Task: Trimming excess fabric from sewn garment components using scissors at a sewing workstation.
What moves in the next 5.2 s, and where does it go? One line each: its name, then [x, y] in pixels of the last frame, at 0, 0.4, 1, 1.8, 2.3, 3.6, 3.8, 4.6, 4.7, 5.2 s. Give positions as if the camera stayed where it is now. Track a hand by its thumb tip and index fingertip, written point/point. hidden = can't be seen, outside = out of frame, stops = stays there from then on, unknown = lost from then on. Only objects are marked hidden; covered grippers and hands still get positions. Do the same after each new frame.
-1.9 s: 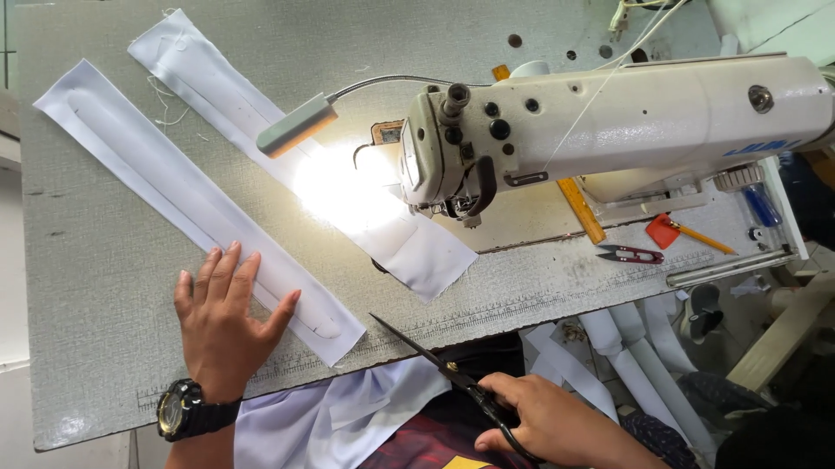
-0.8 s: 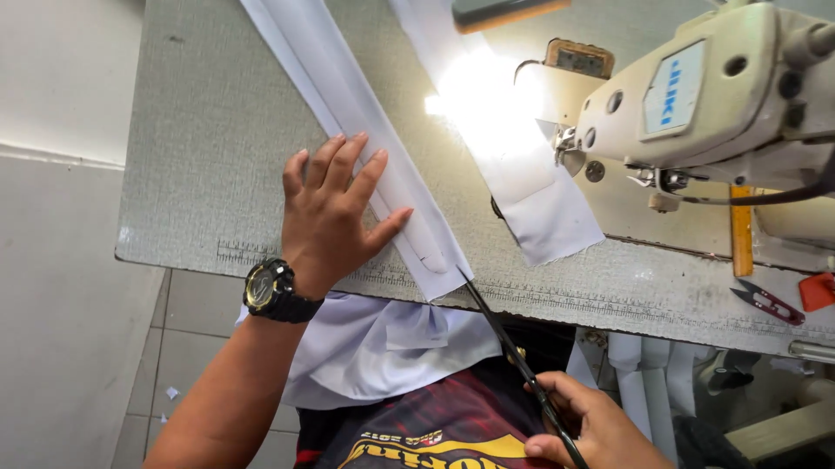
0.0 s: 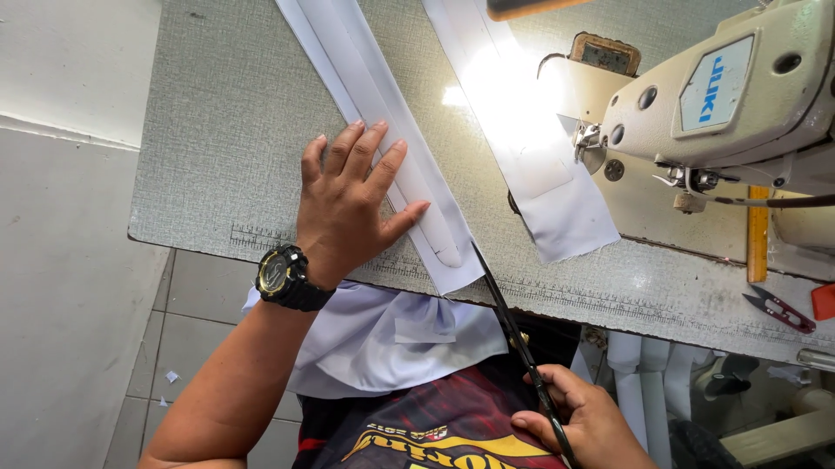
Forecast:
black tailor's scissors: [519, 341] [513, 331] [512, 325] [511, 327] [509, 322] [508, 326] [498, 313] [493, 318] [497, 325] [501, 309]
narrow white fabric strip: [376, 115] [377, 124] [387, 136] [406, 159] [415, 179] [432, 206] [439, 216] [435, 225] [439, 235] [439, 252]
left hand: [425, 202]/[401, 148] [432, 218]/[408, 163] [446, 256]/[421, 189] [468, 335]/[477, 322] [471, 351]/[484, 338] [468, 345]/[485, 331] [469, 363]/[490, 349] [439, 304]/[460, 290] [449, 313]/[463, 294] [458, 333]/[472, 305]
right hand: [515, 418]/[522, 389] [505, 405]/[514, 371] [507, 400]/[516, 369] [498, 401]/[503, 362] [492, 394]/[499, 358] [492, 383]/[497, 354] [498, 379]/[494, 341] [487, 384]/[493, 366] [489, 387]/[492, 357] [500, 389]/[490, 341]

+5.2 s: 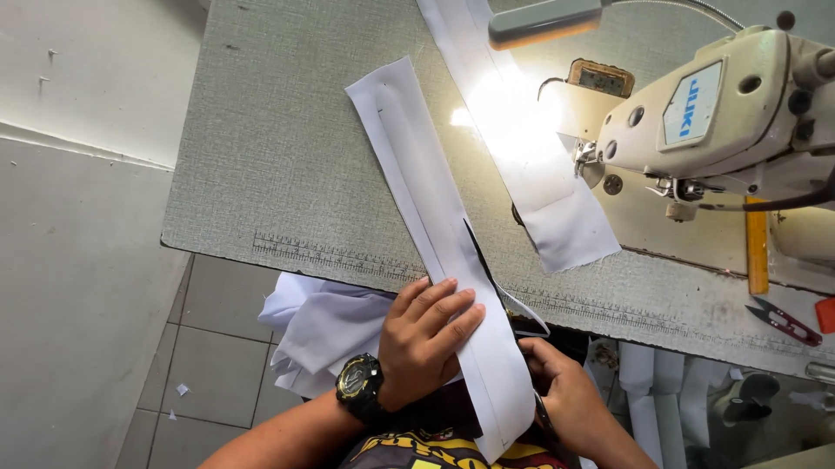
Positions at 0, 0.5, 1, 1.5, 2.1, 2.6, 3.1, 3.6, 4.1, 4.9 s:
black tailor's scissors: [509, 319] [505, 310] [501, 307] [502, 307] [498, 300] stops
narrow white fabric strip: [450, 261] [460, 279] [461, 284] [469, 304] [475, 317] [470, 329] [472, 352] [466, 367] [463, 364] [459, 363]
left hand: [468, 337]/[481, 311] [470, 353]/[487, 333] [438, 306]/[469, 281] [462, 331]/[476, 310] [468, 345]/[483, 327] [460, 364]/[483, 349] [455, 386]/[481, 369] [451, 378]/[478, 371] [452, 387]/[473, 377] [442, 399]/[458, 380]
right hand: [509, 398]/[499, 351] [498, 384]/[495, 343] [504, 377]/[498, 339] [495, 378]/[492, 341] [496, 368]/[490, 337] [490, 361]/[485, 330] [496, 361]/[485, 332] [497, 358]/[489, 332] [497, 363]/[485, 330] [505, 374]/[487, 336]

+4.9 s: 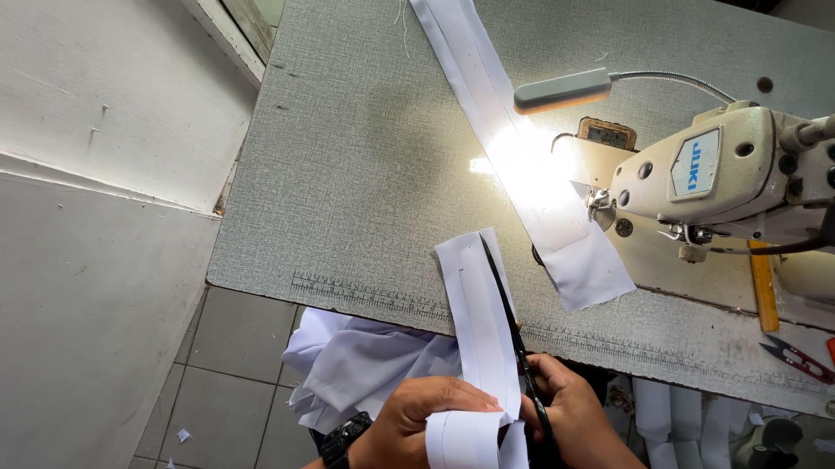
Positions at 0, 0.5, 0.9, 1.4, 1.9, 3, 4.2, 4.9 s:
black tailor's scissors: [515, 334] [519, 337] [529, 414] [732, 314] [729, 302] stops
narrow white fabric strip: [491, 397] [476, 379] [345, 284] [451, 296] [456, 296] [520, 344] [788, 390] [762, 298]
left hand: [476, 433]/[490, 414] [431, 398]/[445, 368] [327, 292]/[319, 278] [444, 334]/[437, 294] [458, 319]/[470, 307] [448, 286]/[449, 257] [747, 267]/[746, 272] [784, 221]/[765, 204]
right hand: [527, 413]/[507, 374] [515, 399]/[516, 376] outside/[555, 437] [691, 364]/[737, 314] [574, 391]/[568, 305] [611, 405]/[599, 402] outside [816, 411]/[796, 400]

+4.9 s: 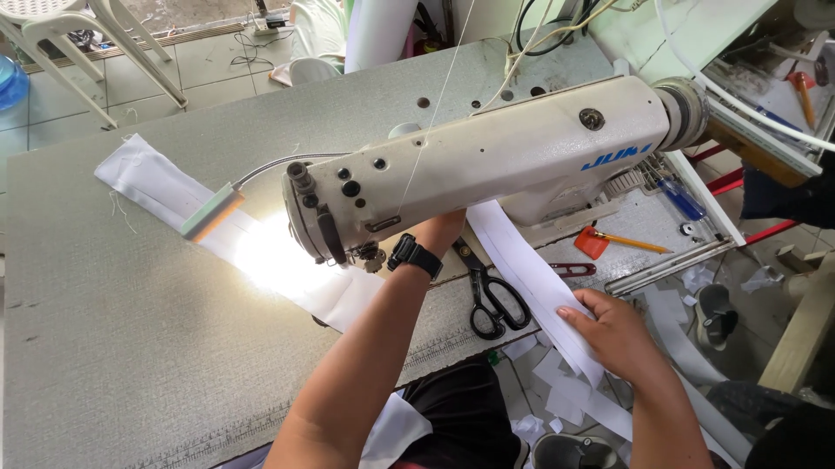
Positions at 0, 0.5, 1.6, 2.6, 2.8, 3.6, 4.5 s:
black tailor's scissors: [472, 264] [472, 264] [472, 264] [482, 281] [492, 340] [330, 372] [329, 362]
narrow white fabric strip: [502, 245] [499, 239] [485, 236] stops
wide white fabric strip: [248, 241] [248, 241] [256, 247] [236, 294] [191, 356] [182, 386] [186, 395]
left hand: [472, 187]/[459, 181] [519, 284]/[497, 234] [352, 339]/[328, 304] [299, 338]/[281, 307] [254, 374]/[227, 342] [228, 390]/[182, 363] [238, 405]/[191, 377]
right hand: [564, 309]/[558, 307] [547, 276]/[542, 273] [498, 297]/[502, 280] [491, 338]/[493, 297] [515, 409]/[509, 350] [340, 444]/[346, 390] [342, 428]/[345, 381]

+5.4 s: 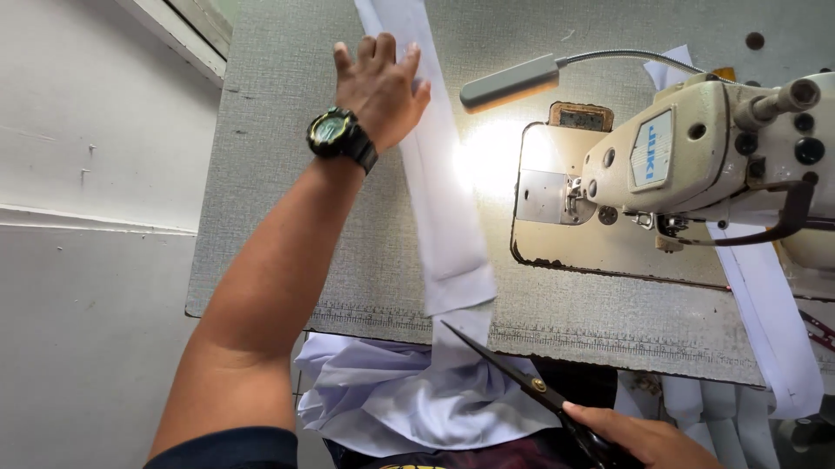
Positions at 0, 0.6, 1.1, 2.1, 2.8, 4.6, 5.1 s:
black tailor's scissors: [538, 387] [539, 396] [520, 336] [514, 312] [522, 322] [697, 265] [697, 265]
wide white fabric strip: [428, 143] [354, 179] [342, 258] [345, 270] [324, 265] [299, 198] [299, 198]
left hand: [423, 88]/[413, 47] [412, 227]/[395, 177] [417, 298]/[383, 250] [418, 317]/[385, 268] [394, 305]/[362, 256] [361, 238]/[318, 198] [359, 237]/[319, 193]
right hand: outside/[568, 402] outside/[560, 412] [527, 423]/[532, 367] [512, 394]/[523, 343] [524, 404]/[531, 349] [606, 425]/[604, 438] unknown

